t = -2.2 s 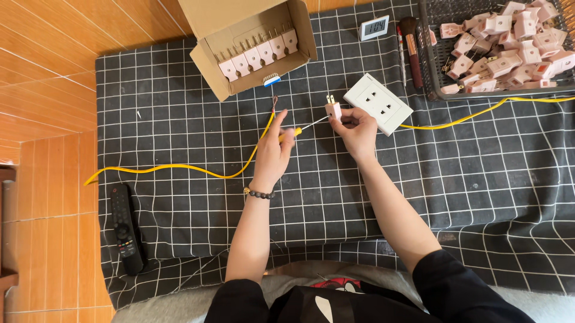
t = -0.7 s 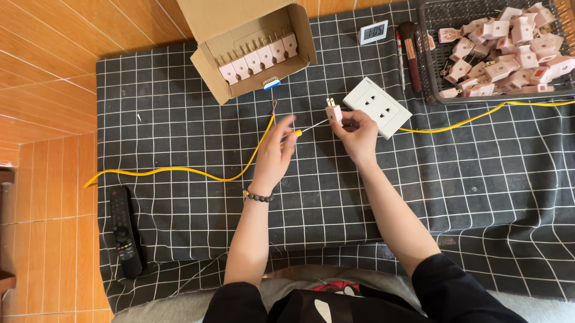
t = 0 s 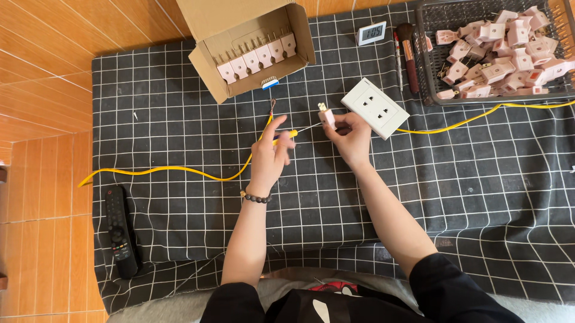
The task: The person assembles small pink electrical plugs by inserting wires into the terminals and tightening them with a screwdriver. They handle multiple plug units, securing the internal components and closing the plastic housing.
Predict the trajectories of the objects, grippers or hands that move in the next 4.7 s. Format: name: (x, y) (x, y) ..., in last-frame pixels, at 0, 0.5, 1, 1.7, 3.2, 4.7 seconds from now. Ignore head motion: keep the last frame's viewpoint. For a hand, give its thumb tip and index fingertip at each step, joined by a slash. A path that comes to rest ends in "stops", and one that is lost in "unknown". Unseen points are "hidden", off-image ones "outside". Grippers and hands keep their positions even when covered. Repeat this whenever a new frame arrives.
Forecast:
yellow and blue screwdriver: (294, 133) (295, 135) (298, 136) (306, 134) (304, 137) (296, 122)
pink plug: (327, 118) (330, 117) (332, 115) (274, 70) (220, 49) (220, 49)
left hand: (286, 134)/(285, 118) (290, 135)/(293, 116) (294, 140)/(303, 122) (304, 134)/(305, 126) (299, 136)/(303, 135) (295, 130)/(290, 115)
right hand: (322, 126)/(331, 117) (324, 125)/(333, 118) (328, 125)/(336, 115) (268, 81)/(274, 66) (443, 52)/(437, 44) (383, 74)/(376, 85)

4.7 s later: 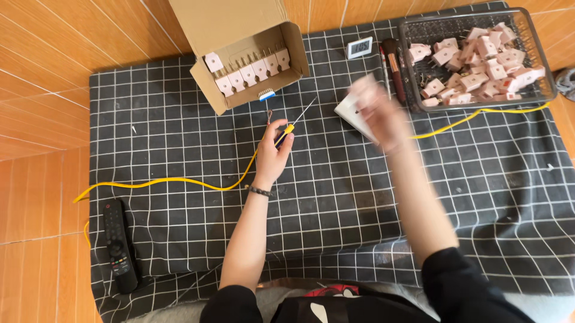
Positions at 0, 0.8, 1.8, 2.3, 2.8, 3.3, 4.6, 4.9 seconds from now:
yellow and blue screwdriver: (290, 127) (302, 139) (299, 134) (292, 134) (289, 137) (286, 140) stops
pink plug body: (362, 90) (331, 111) (330, 114) (327, 117) (325, 121) (321, 123) stops
left hand: (289, 135)/(284, 121) (303, 144)/(301, 138) (295, 140)/(300, 130) (290, 141)/(289, 126) (285, 143)/(290, 134) (277, 134)/(283, 139) (279, 143)/(280, 131) (271, 135)/(280, 139)
right hand: (371, 80)/(364, 90) (338, 117)/(330, 102) (334, 120)/(334, 105) (330, 124)/(329, 110) (327, 128)/(327, 114) (325, 130)/(324, 118) (320, 134)/(321, 120) (319, 136)/(322, 121)

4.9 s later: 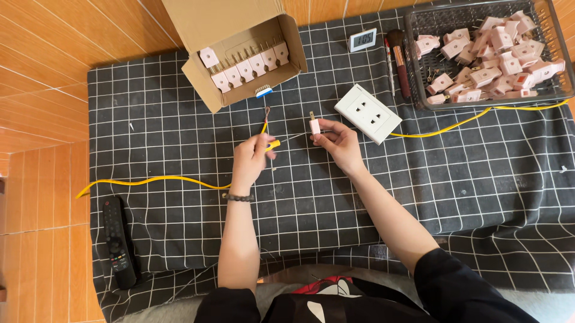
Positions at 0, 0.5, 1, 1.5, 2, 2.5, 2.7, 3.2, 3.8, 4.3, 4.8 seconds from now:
pink plug body: (314, 127) (316, 127) (317, 126) (316, 126) (316, 127) (318, 128) (329, 122) (322, 125) (313, 132) (311, 133) (309, 143)
left hand: (264, 135)/(274, 139) (274, 147)/(274, 130) (275, 148)/(275, 127) (279, 145)/(277, 131) (255, 134)/(265, 139) (274, 140)/(269, 131) (276, 143)/(272, 134) (302, 149)/(303, 140) (302, 149)/(304, 142) (308, 150)/(302, 126) (312, 156)/(304, 131)
right hand: (315, 136)/(318, 120) (316, 136)/(319, 121) (316, 135)/(320, 119) (315, 135)/(320, 120) (316, 138)/(322, 116) (316, 141)/(323, 120) (325, 134)/(334, 116) (318, 138)/(322, 120) (309, 144)/(314, 125) (310, 142)/(306, 131) (313, 137)/(301, 138)

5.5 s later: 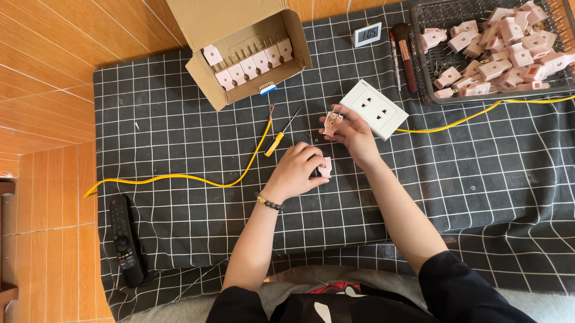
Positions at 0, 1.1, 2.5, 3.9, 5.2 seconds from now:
yellow and blue screwdriver: (280, 135) (288, 134) (295, 139) stops
left hand: (325, 179)/(320, 168) (272, 134)/(276, 123) (291, 144)/(299, 136) (289, 141)/(286, 126) (294, 147)/(294, 136)
right hand: (337, 121)/(332, 105) (335, 123)/(337, 121) (337, 122)/(338, 120) (336, 121)/(337, 119) (344, 116)/(342, 115)

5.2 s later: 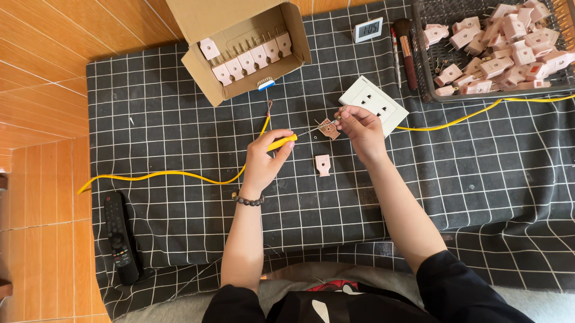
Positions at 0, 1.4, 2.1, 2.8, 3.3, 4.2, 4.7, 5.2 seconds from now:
yellow and blue screwdriver: (293, 137) (291, 138) (291, 139) (289, 135) (282, 132) (286, 133) stops
brass plug pin: (338, 118) (335, 118) (333, 118) (333, 118) (320, 147) stops
left hand: (292, 143)/(293, 131) (291, 139)/(292, 130) (282, 133)/(287, 135) (283, 132)/(286, 129) (276, 128)/(279, 127) (280, 131)/(282, 130) stops
right hand: (343, 112)/(341, 110) (334, 118)/(335, 115) (333, 117)/(333, 114) (334, 117)/(333, 113) (326, 129)/(325, 121) (323, 130)/(318, 112) (329, 126)/(326, 111) (331, 124)/(326, 110)

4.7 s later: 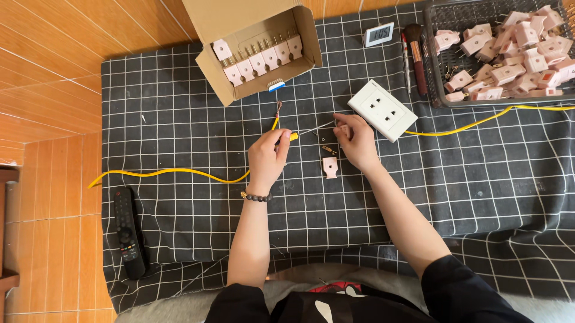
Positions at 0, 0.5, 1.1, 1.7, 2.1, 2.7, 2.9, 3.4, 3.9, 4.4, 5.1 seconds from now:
left hand: (288, 133)/(290, 132) (289, 133)/(290, 132) (288, 133)/(291, 132) (295, 135)/(291, 129) (297, 136)/(292, 129) (299, 139)/(294, 132) (295, 137)/(291, 128) (297, 139)/(295, 130) (298, 139)/(298, 133) (295, 142)/(304, 139) (293, 142)/(300, 133)
right hand: (337, 129)/(335, 115) (339, 127)/(334, 113) (330, 129)/(332, 124) (345, 116)/(346, 115) (349, 116)/(348, 111) (350, 116)/(351, 115) (349, 116)/(350, 115) (351, 116)/(347, 110) (344, 120)/(343, 114) (345, 120)/(345, 117) (342, 123)/(342, 120)

